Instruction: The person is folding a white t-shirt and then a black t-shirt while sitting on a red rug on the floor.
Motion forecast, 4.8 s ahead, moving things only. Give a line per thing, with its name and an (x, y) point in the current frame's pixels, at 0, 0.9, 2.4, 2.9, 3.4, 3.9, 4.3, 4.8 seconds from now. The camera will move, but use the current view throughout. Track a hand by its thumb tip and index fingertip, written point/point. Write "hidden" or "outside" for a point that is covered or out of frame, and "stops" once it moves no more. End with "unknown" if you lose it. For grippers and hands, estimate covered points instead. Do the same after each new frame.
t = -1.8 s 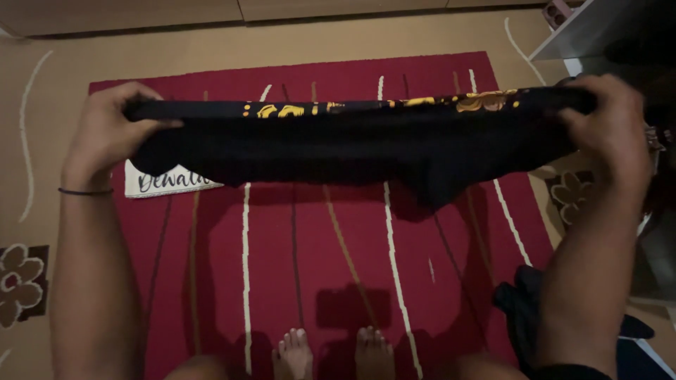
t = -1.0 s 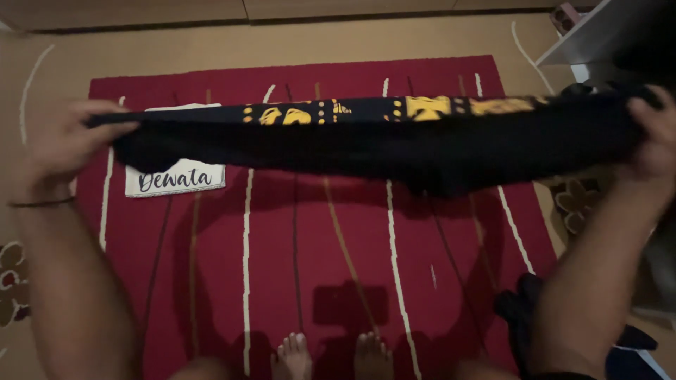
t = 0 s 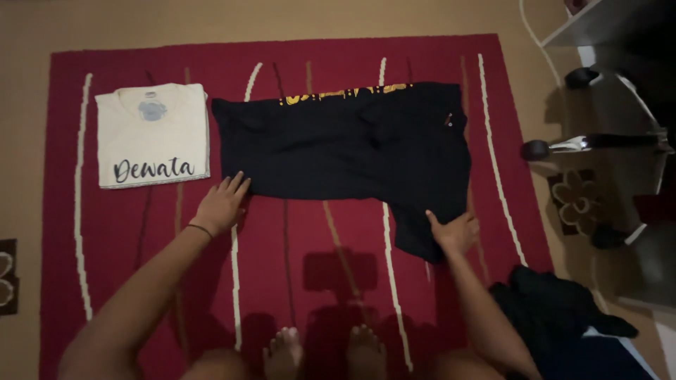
black t-shirt with yellow print: (346, 150) (352, 147) (353, 169) (352, 181) (353, 204) (345, 202) (351, 203) (349, 209)
left hand: (242, 208)/(247, 176) (252, 202)/(238, 195) (231, 231)/(231, 232) (227, 254)/(220, 248) (216, 266)/(208, 267) (243, 160)/(233, 129) (245, 150)/(254, 142) (243, 147)/(233, 139)
right hand: (428, 213)/(473, 209) (442, 222)/(449, 221) (456, 257)/(471, 249) (465, 291)/(472, 285) (478, 297)/(486, 296) (416, 178)/(416, 184) (430, 190)/(423, 157) (431, 173)/(432, 169)

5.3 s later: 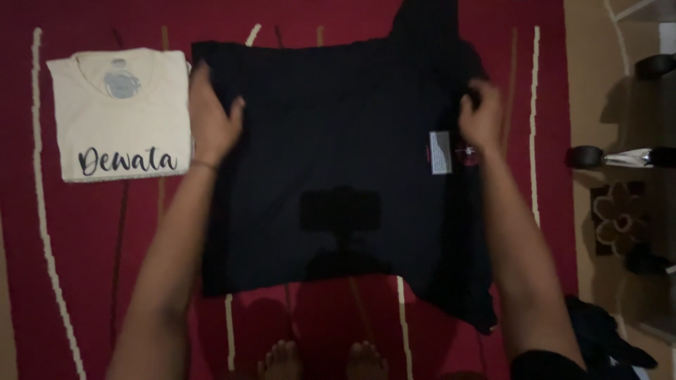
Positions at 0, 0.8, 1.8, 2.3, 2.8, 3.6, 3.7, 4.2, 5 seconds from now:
black t-shirt with yellow print: (346, 167) (348, 188) (344, 196) (346, 202) stops
folded white Dewata t-shirt: (124, 115) (124, 115) (124, 115) (124, 115) (124, 115) (86, 107) (75, 102) (45, 100) (3, 89)
left hand: (238, 100)/(198, 64) (220, 262)/(224, 263) (211, 296)/(207, 272) (188, 250)/(183, 242) (199, 170)/(183, 147) (66, 118)/(72, 122) (59, 117)/(64, 117) (55, 115)/(45, 99) (25, 128)/(12, 111)
right hand: (466, 98)/(478, 79) (464, 259)/(477, 254) (459, 327)/(473, 305) (473, 288)/(484, 274) (424, 215)/(443, 190) (197, 170)/(207, 149) (185, 165)/(196, 146) (163, 116)/(175, 129) (133, 70)/(149, 61)

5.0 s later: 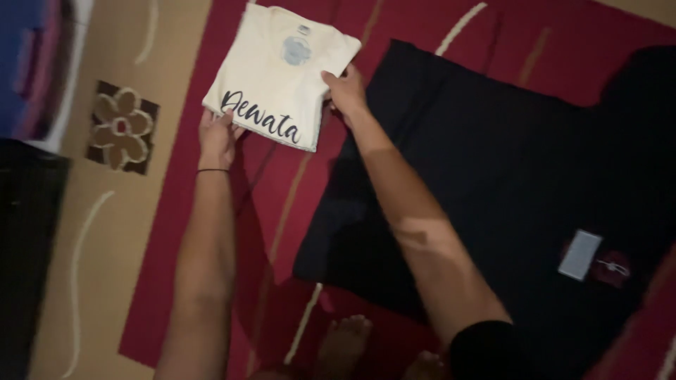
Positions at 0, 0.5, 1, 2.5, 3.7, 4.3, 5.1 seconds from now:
black t-shirt with yellow print: (486, 203) (486, 203) (486, 203) (457, 219) (455, 215) stops
folded white Dewata t-shirt: (279, 77) (277, 60) (245, 82) stops
left hand: (229, 111)/(221, 96) (231, 97)/(228, 91) (240, 128)/(220, 118) (328, 225)/(325, 231) (318, 276)/(312, 265) (323, 227)/(309, 221) (354, 159)/(345, 150)
right hand: (323, 72)/(332, 66) (314, 76)/(344, 59) (317, 152)/(324, 135) (536, 253)/(561, 231) (593, 299)/(619, 322) (582, 273)/(615, 264) (534, 201)/(554, 185)

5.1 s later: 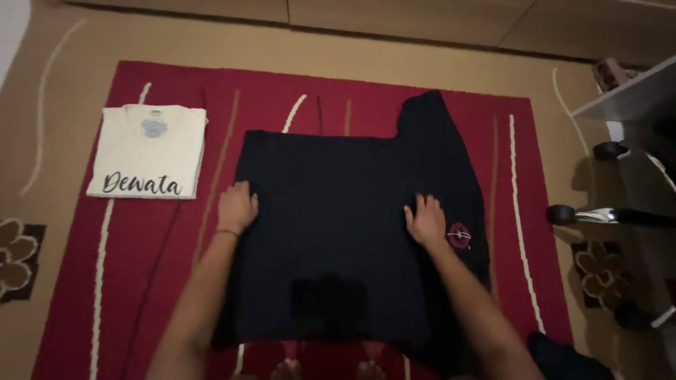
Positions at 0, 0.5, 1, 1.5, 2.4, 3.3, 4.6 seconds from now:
black t-shirt with yellow print: (357, 234) (357, 234) (355, 211) (357, 214) (355, 220) (359, 219) (367, 219)
left hand: (256, 195)/(247, 188) (246, 130)/(251, 107) (252, 103)/(249, 101) (246, 92)/(240, 90) (299, 134)/(288, 108) (300, 138)/(289, 112) (302, 141)/(289, 115)
right hand: (407, 208)/(419, 194) (427, 148)/(438, 132) (425, 136)/(438, 121) (427, 136)/(439, 121) (469, 100)/(475, 101) (426, 104)/(424, 80) (470, 76)/(481, 63)

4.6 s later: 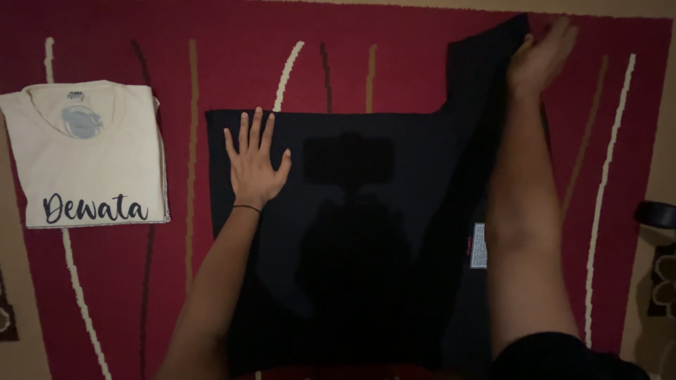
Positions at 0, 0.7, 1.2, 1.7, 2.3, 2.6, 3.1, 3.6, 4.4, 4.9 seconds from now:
left hand: (287, 152)/(269, 115) (286, 149)/(269, 113) (288, 151)/(272, 115) (284, 151)/(268, 115) (294, 183)/(280, 146) (299, 248)/(289, 216) (262, 292)/(254, 257) (251, 291)/(238, 267) (243, 297)/(221, 297) (233, 316)/(230, 298)
right hand: (537, 37)/(560, 16) (531, 58)/(534, 54) (497, 73)/(504, 64) (415, 141)/(438, 113) (404, 205)/(430, 178) (397, 246)/(418, 217) (434, 293)/(455, 265) (463, 294)/(473, 298) (464, 313)/(497, 320) (487, 324)/(506, 303)

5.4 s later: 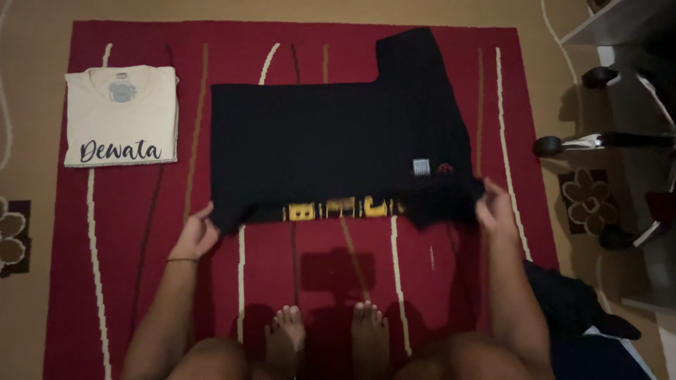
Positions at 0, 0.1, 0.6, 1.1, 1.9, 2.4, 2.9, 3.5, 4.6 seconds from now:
black t-shirt with yellow print: (345, 153) (345, 150) (344, 152) (344, 149) (347, 153) (345, 158) (346, 161) (348, 166) (351, 173)
left hand: (214, 204)/(227, 206) (209, 197)/(224, 198) (244, 211)/(231, 182) (216, 166)/(213, 168) (225, 202)/(214, 207) (223, 213)/(204, 206) (224, 221)/(220, 214) (215, 230)/(211, 230) (233, 202)/(228, 193)
right hand: (485, 178)/(474, 179) (481, 172)/(473, 174) (437, 202)/(444, 194) (460, 150)/(449, 145) (476, 197)/(474, 195) (478, 216)/(481, 212) (477, 224)/(476, 222) (480, 227)/(481, 230) (421, 204)/(437, 183)

